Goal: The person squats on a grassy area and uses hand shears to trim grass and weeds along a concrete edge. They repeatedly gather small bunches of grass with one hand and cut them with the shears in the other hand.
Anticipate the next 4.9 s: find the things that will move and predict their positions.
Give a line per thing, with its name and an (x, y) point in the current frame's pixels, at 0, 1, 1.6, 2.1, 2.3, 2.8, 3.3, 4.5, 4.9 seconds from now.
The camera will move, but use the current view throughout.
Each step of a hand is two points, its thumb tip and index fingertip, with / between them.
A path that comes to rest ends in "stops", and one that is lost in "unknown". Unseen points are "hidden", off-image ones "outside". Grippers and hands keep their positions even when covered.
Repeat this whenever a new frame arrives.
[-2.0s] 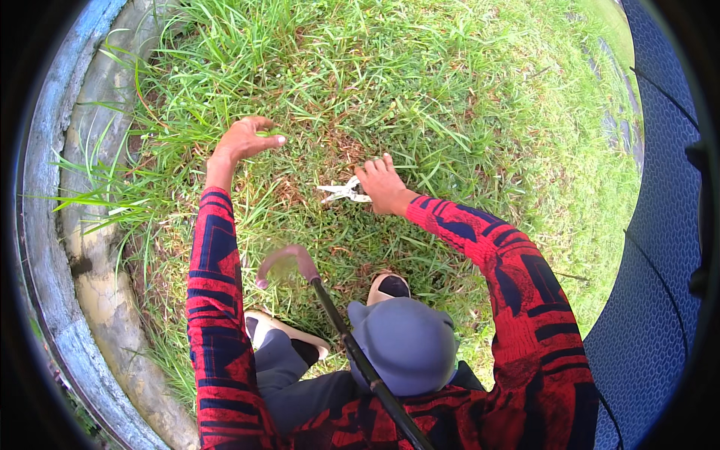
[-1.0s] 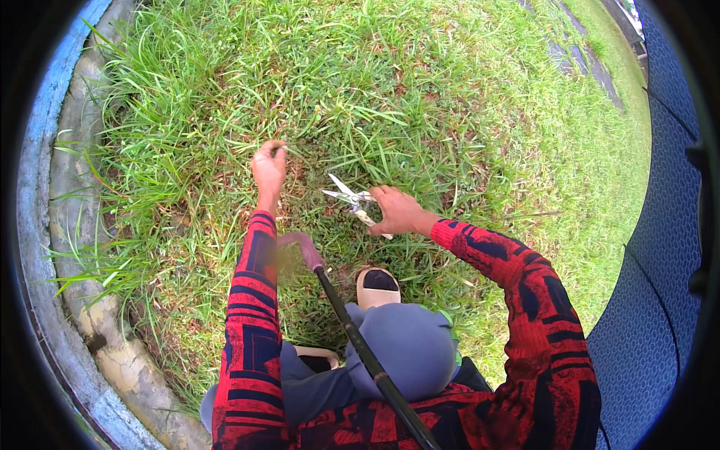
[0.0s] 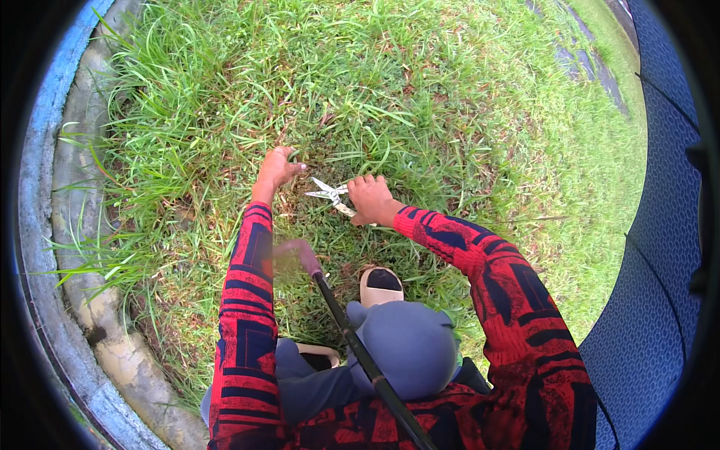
white-handled hand shears: (334, 196) (301, 204) (299, 145) (312, 149) (306, 140) (305, 133) (292, 129) (289, 106) (287, 158)
left hand: (304, 169)/(295, 156) (281, 159)/(273, 159) (261, 138)/(249, 136) (243, 135)/(242, 141) (240, 135)/(236, 143) (209, 167)/(191, 178) (277, 149)/(234, 138) (234, 124)/(235, 115) (209, 254)/(211, 227)
right hand: (357, 222)/(356, 188) (320, 219)/(319, 207) (304, 172)/(322, 144) (318, 181)/(334, 155) (309, 172)/(328, 141) (311, 157)/(317, 137) (301, 140)/(303, 130) (293, 145)/(311, 110) (305, 187)/(312, 153)

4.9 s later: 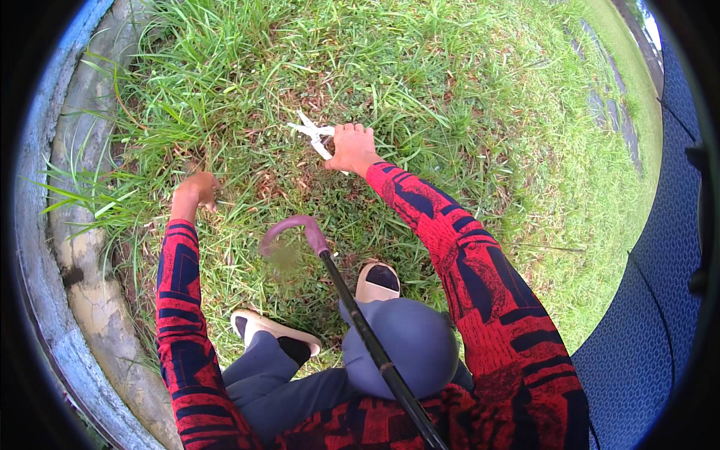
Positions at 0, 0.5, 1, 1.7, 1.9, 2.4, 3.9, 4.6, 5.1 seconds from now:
white-handled hand shears: (314, 133) (300, 99) (327, 135) (294, 114) (307, 115) (288, 126) (268, 136) (302, 119) (313, 134)
left hand: (210, 214)/(217, 187) (258, 157)/(256, 143) (279, 115)/(283, 91) (260, 91)/(258, 89) (264, 99)/(261, 92) (260, 103)/(256, 98) (204, 193)/(207, 176) (253, 158)/(261, 128) (232, 211)/(239, 204)
right hand: (326, 167)/(340, 134) (298, 134)/(317, 110) (340, 170)/(355, 140) (310, 132)/(313, 120) (330, 136)/(333, 106) (309, 150)/(311, 118) (290, 146)/(287, 123) (322, 132)/(320, 103) (334, 154)/(331, 123)

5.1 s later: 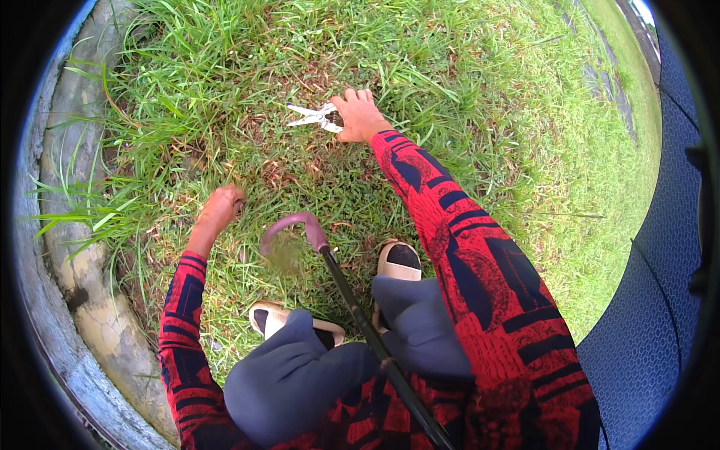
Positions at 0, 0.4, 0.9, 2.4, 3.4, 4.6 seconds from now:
white-handled hand shears: (318, 116) (283, 150) (276, 139) (225, 144) (230, 153) (229, 149)
left hand: (239, 204)/(245, 197) (234, 194)/(240, 174) (238, 235)/(242, 212) (204, 131)/(200, 127) (217, 130)/(212, 124) (187, 168)/(179, 160)
right hand: (342, 135)/(336, 104) (310, 158)/(295, 131) (302, 157)/(295, 122) (234, 169)/(244, 149) (239, 178)/(251, 161) (247, 172)/(248, 135)

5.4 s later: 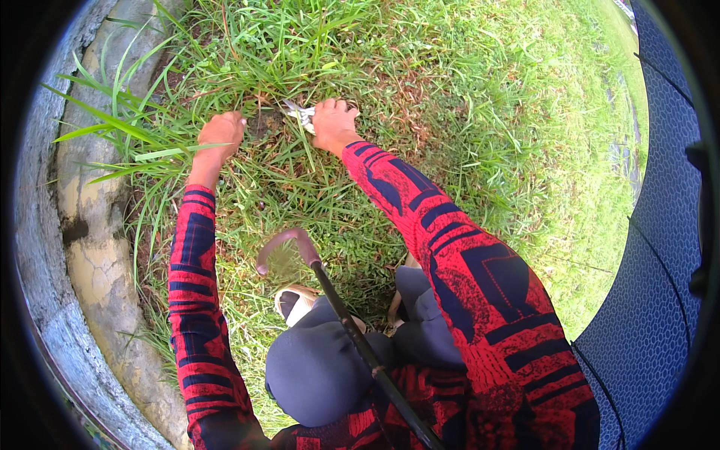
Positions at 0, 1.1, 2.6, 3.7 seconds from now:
white-handled hand shears: (304, 116) (333, 121) (232, 151) (229, 169)
bunch of tall grass blades: hidden (136, 120) (169, 110) (158, 119)
left hand: (246, 125)/(238, 119) (258, 196)/(254, 187) (205, 142)/(191, 151) (201, 147)/(190, 154)
right hand: (321, 132)/(325, 111) (351, 153)/(355, 108) (256, 172)/(256, 139) (245, 186)/(244, 167)

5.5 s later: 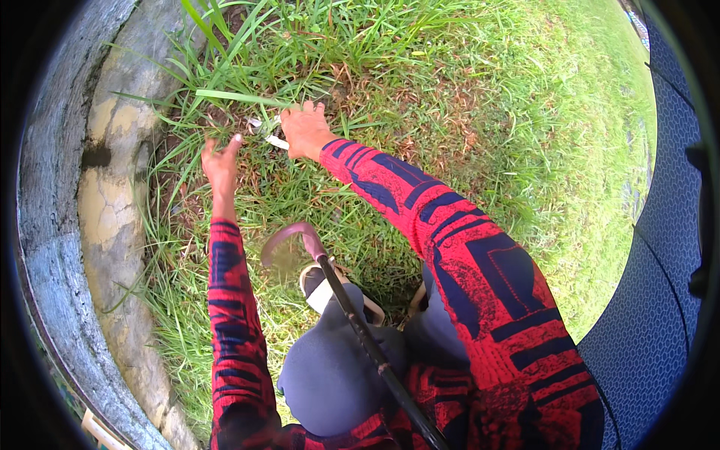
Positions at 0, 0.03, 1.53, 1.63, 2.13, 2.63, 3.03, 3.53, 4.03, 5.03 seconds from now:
white-handled hand shears: (268, 129) (267, 130) (263, 118) (258, 117) (249, 118) (238, 117) (234, 111) (253, 110) (239, 117) (223, 116)
bunch of long grass blades: hidden hidden hidden hidden (213, 74) (200, 68) (195, 61) (177, 89) (164, 257) hidden
left hand: (236, 137)/(213, 136) (237, 134)/(218, 132) (174, 216)/(167, 222) (175, 218)/(166, 217) (228, 101)/(213, 92) (210, 91)/(208, 88) (216, 84)/(206, 85) (204, 118)/(203, 127) (183, 307)/(178, 312) (204, 102)/(198, 97)
right hand: (295, 151)/(291, 116) (294, 151)/(291, 115) (283, 144)/(286, 106) (276, 146)/(283, 107) (264, 135)/(270, 106) (254, 128)/(255, 122) (247, 137)/(258, 106) (269, 121)/(272, 97) (264, 132)/(262, 100) (244, 127)/(242, 102)

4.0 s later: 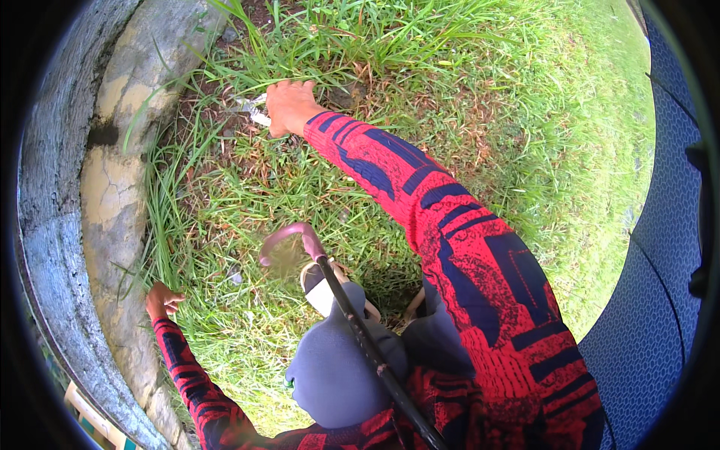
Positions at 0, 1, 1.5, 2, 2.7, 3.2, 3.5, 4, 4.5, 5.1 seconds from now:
white-handled hand shears: (254, 109) (237, 106) (241, 99) (245, 97) (242, 90) (267, 121) (300, 129) (334, 106) (299, 105) (299, 105)
small tuft of grass: hidden hidden (212, 59) (211, 47) (185, 64) (158, 196) hidden hidden hidden hidden
left hand: (179, 294)/(173, 299) (218, 89)/(212, 82) (212, 77)/(205, 77) (226, 67)/(217, 66) (204, 76)/(200, 76) (177, 228)/(171, 229) (166, 179)/(155, 167) (259, 101)/(246, 91) (278, 81)/(266, 85) (264, 70)/(255, 68)
right hand: (279, 127)/(279, 94) (257, 119)/(257, 93) (258, 124)/(266, 90) (256, 124)/(270, 89) (255, 95)/(258, 90) (292, 139)/(289, 118) (331, 145)/(327, 127) (357, 142)/(360, 113) (318, 137)/(325, 101) (321, 134)/(328, 102)

